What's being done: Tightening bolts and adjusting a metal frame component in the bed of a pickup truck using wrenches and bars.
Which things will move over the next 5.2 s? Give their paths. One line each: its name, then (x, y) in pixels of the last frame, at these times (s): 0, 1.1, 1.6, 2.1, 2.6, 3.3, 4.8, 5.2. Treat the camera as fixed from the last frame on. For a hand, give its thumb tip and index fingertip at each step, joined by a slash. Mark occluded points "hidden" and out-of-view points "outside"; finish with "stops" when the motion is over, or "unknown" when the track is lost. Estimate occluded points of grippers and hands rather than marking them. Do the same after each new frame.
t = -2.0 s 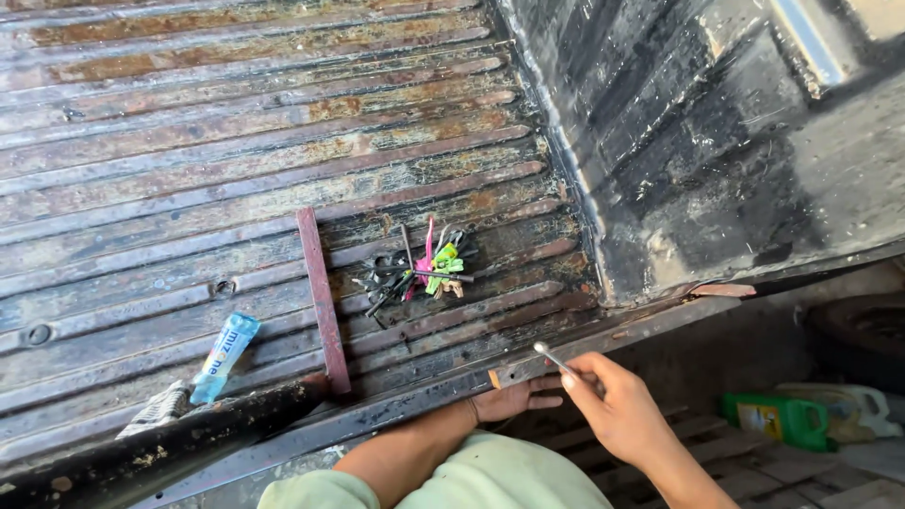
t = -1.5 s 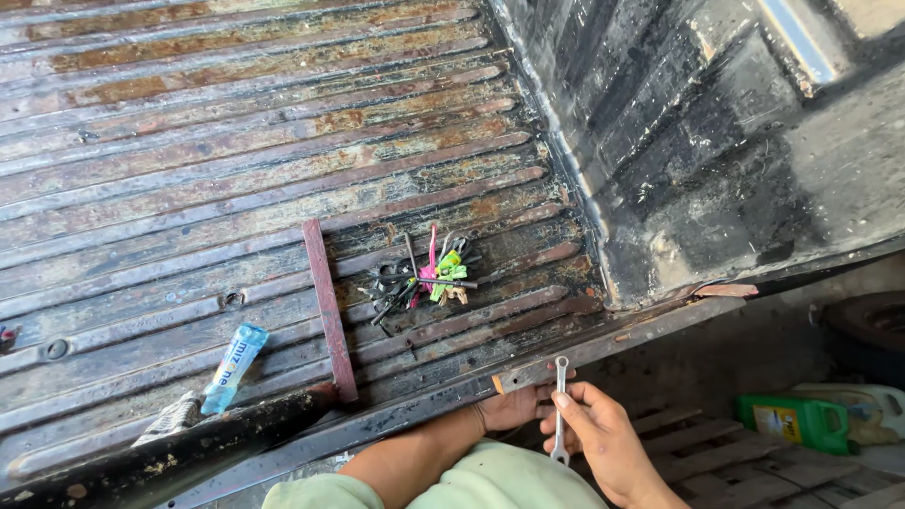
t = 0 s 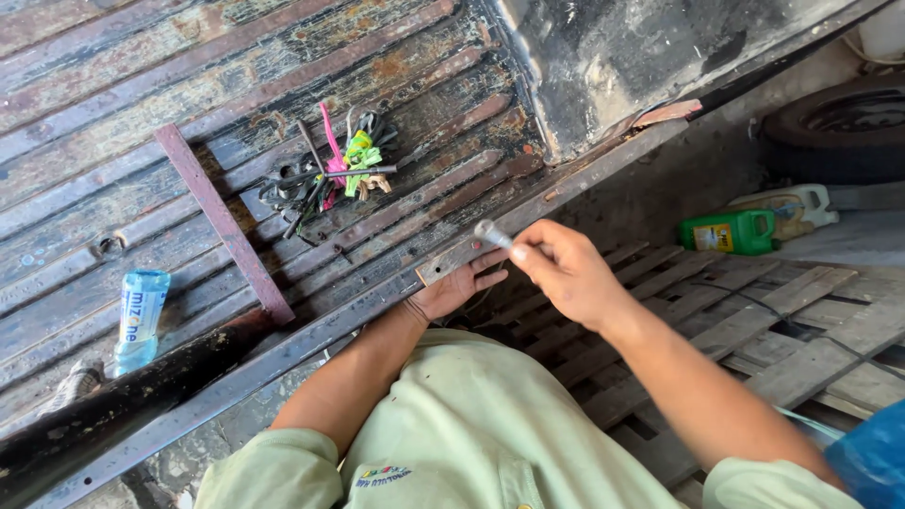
silver combination wrench: (515, 247) (518, 256) (490, 294) (455, 291) (451, 291) (494, 288) (531, 236) (527, 229)
left hand: (448, 240)/(480, 240) (448, 241)/(485, 233) (445, 244)/(485, 240) (461, 255)/(493, 243) (453, 274)/(488, 244) (445, 244)/(483, 241) stops
right hand: (517, 255)/(515, 255) (522, 258)/(520, 261) (490, 291)/(483, 296) (458, 283)/(433, 292) (458, 284)/(438, 295) (494, 289)/(485, 304) (555, 236)/(556, 232) (537, 189)/(531, 166)

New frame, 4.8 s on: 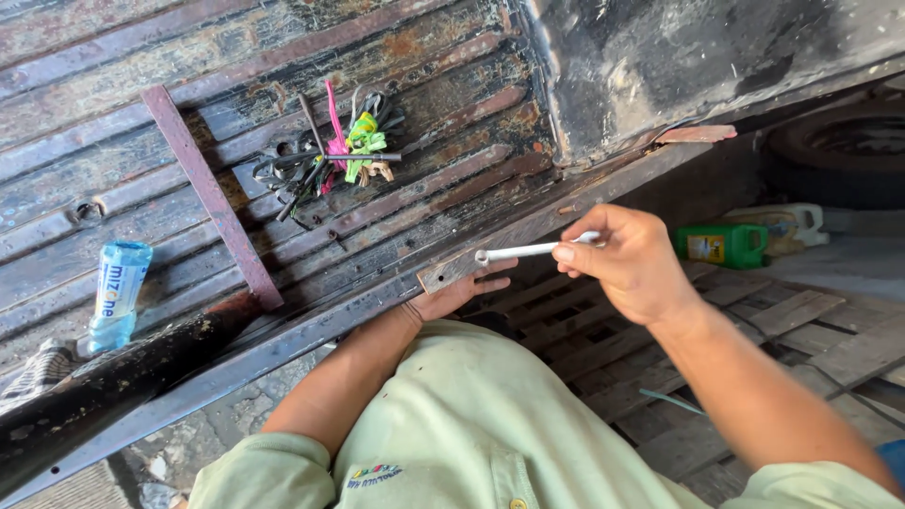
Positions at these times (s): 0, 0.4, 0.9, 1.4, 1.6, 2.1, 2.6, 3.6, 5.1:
silver combination wrench: (537, 249) (538, 247) (488, 203) (463, 254) (453, 275) (519, 292) (540, 237) (519, 211) (535, 227)
right hand: (563, 252)/(564, 247) (553, 206)/(549, 180) (480, 166)/(481, 154) (387, 252)/(370, 235) (410, 324)/(395, 306) (539, 333)/(529, 311) (579, 229)/(585, 205) (536, 187)/(534, 169) (550, 217)/(557, 204)

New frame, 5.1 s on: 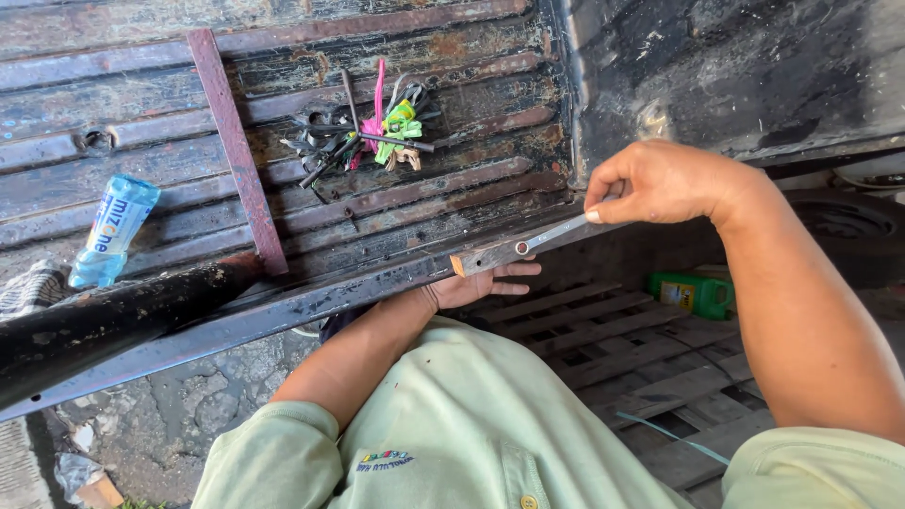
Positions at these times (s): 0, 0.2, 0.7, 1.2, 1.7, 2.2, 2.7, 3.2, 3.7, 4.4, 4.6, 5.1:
silver combination wrench: (568, 226) (562, 220) (488, 206) (500, 266) (538, 285) (580, 238) (522, 296) (506, 286) (530, 287) (581, 232) (572, 220) (502, 205)
right hand: (587, 218)/(592, 208) (581, 213)/(584, 202) (460, 182)/(444, 162) (456, 339)/(429, 321) (552, 340)/(547, 322) (616, 239)/(610, 233) (520, 316)/(507, 325) (496, 289)/(486, 298) (528, 299)/(517, 306) (599, 233)/(618, 216) (593, 213)/(606, 196) (474, 191)/(473, 168)

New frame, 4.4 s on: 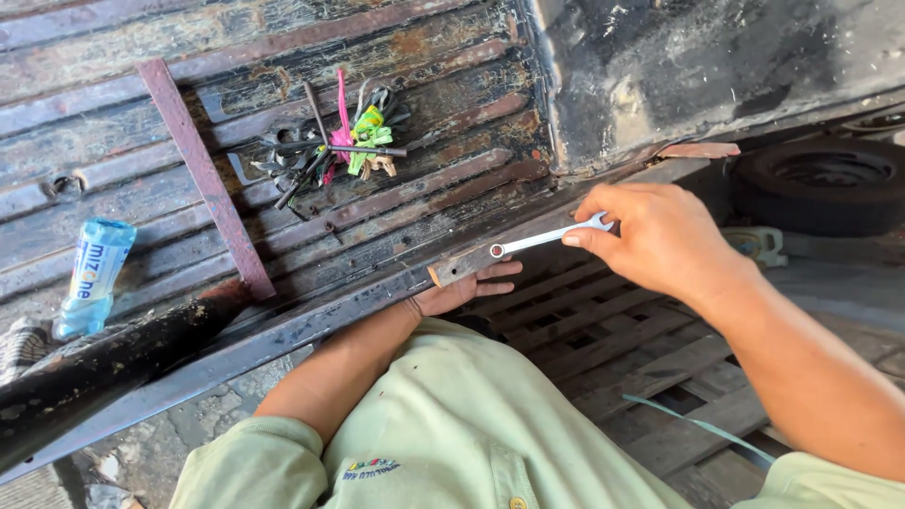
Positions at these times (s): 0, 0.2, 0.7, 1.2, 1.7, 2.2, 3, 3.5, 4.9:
silver combination wrench: (552, 236) (543, 225) (468, 219) (476, 280) (552, 270) (551, 241) (533, 209) (534, 215) (487, 301)
right hand: (568, 237)/(588, 216) (562, 216)/(573, 197) (438, 209)/(435, 184) (429, 355)/(441, 323) (583, 294)/(589, 269) (584, 246)/(581, 228) (553, 195)/(555, 184) (550, 198)/(552, 189) (478, 366)/(475, 338)

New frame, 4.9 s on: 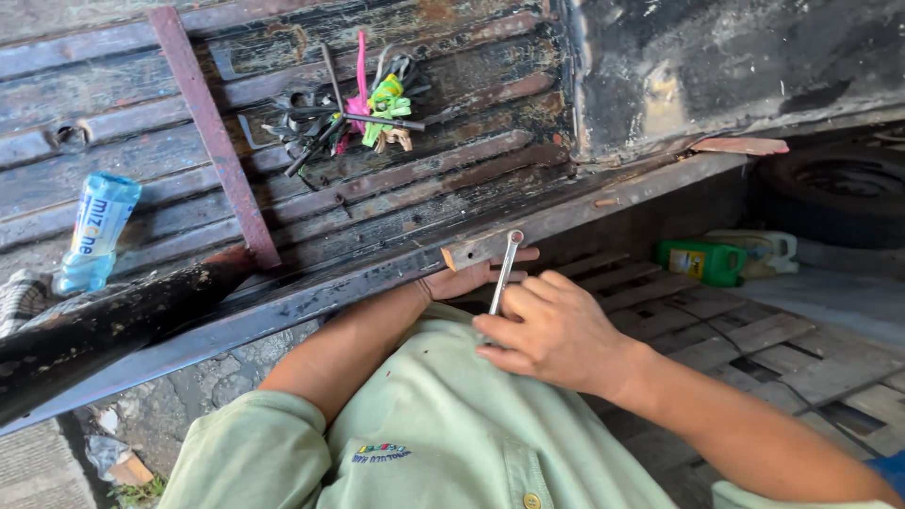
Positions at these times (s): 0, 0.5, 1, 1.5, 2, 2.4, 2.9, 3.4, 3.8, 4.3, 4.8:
silver combination wrench: (501, 288) (571, 253) (568, 243) (531, 281) (553, 249) (518, 227) (501, 223) (497, 231) (495, 225) (485, 232) (500, 235)
right hand: (487, 354)/(486, 325) (603, 276)/(595, 261) (598, 260)/(595, 241) (538, 314)/(532, 310) (535, 273)/(539, 275) (499, 237)/(528, 239) (492, 234)/(521, 232) (496, 245)/(513, 229) (497, 240)/(518, 230) (492, 246)/(513, 235) (501, 250)/(527, 236)

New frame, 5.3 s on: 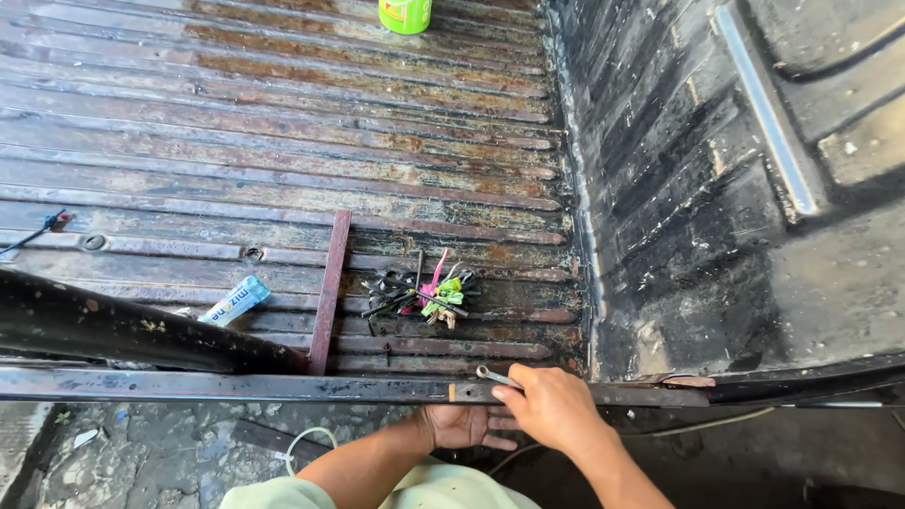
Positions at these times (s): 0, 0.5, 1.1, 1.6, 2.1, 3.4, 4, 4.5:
silver combination wrench: (508, 382) (505, 370) (496, 372) (485, 379) (521, 403) (484, 416) (512, 433) (547, 416)
left hand: (490, 379)/(517, 391) (486, 382)/(517, 394) (481, 383)/(513, 395) (482, 384)/(512, 394) (488, 386)/(516, 400) (495, 385)/(527, 412) (489, 380)/(520, 393) (485, 378)/(522, 391)
right hand: (496, 389)/(518, 391) (493, 384)/(518, 387) (489, 380)/(511, 391) (489, 392)/(508, 389) (520, 398)/(513, 403) (496, 404)/(478, 403) (510, 423)/(500, 426) (548, 417)/(553, 421)

